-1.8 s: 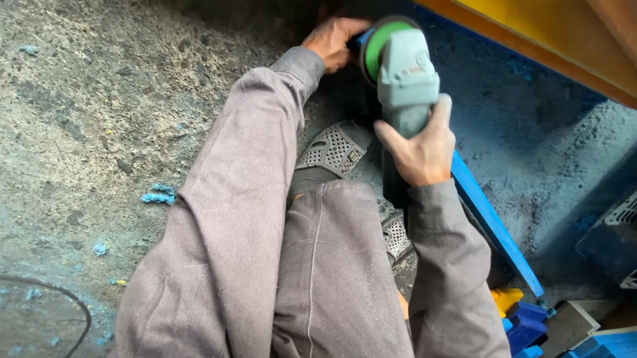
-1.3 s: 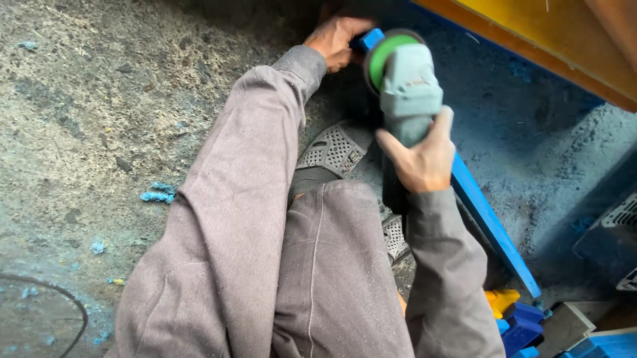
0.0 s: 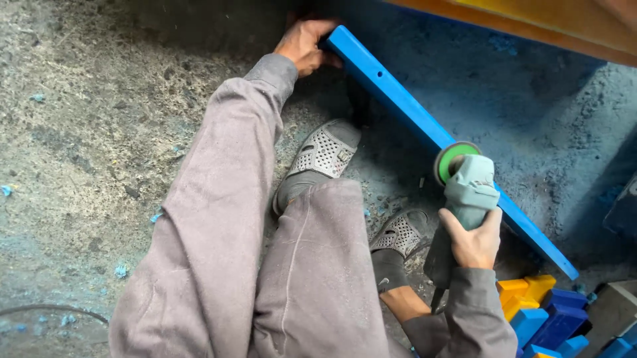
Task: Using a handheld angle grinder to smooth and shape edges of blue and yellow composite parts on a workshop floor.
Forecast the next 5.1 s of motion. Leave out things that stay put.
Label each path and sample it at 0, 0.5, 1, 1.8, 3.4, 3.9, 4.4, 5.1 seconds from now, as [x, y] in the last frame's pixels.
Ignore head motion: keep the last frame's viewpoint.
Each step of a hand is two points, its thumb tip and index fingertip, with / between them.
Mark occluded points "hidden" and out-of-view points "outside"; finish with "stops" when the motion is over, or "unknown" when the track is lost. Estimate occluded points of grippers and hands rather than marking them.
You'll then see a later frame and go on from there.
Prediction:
angle grinder with green disc: [466, 204] [461, 348] outside outside hidden hidden hidden [500, 335]
long light-blue composite plank: [441, 142] [491, 174] [493, 198] [558, 255] [359, 98] [460, 148] [448, 132] [490, 252]
left hand: [336, 62]/[345, 32] [350, 40]/[366, 18] [443, 162]/[465, 146] [547, 261]/[565, 247] [353, 80]/[348, 68] [447, 154]/[475, 129] [461, 186]/[500, 153] [478, 260]/[498, 253]

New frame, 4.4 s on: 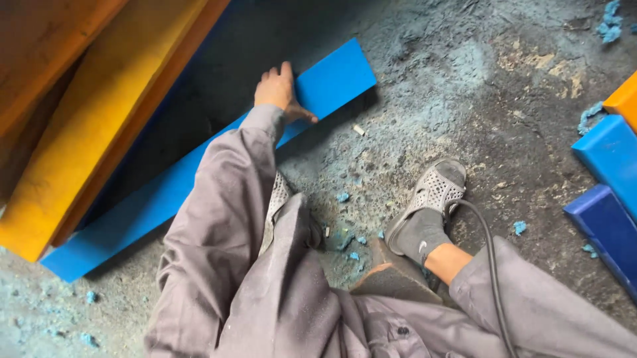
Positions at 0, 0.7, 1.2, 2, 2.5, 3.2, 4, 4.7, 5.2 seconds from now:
angle grinder with green disc: hidden [477, 184] [468, 178] [472, 182] [454, 181] [572, 195] [466, 142] [404, 125] [435, 123]
long light-blue composite plank: [211, 161] [307, 172] [309, 182] [309, 179] [304, 181] [389, 101] [281, 150] stops
left hand: [312, 122]/[291, 72] [308, 189]/[294, 175] [310, 194]/[295, 180] [310, 191]/[288, 182] [307, 191]/[285, 183] [379, 111]/[380, 96] [277, 167]/[264, 157] stops
right hand: outside/[602, 161] [475, 210]/[470, 156] [461, 192]/[451, 151] [460, 190]/[454, 154] [451, 202]/[436, 155] [562, 201]/[549, 179] [445, 167]/[477, 134] [395, 153]/[429, 116] [417, 151]/[459, 116]

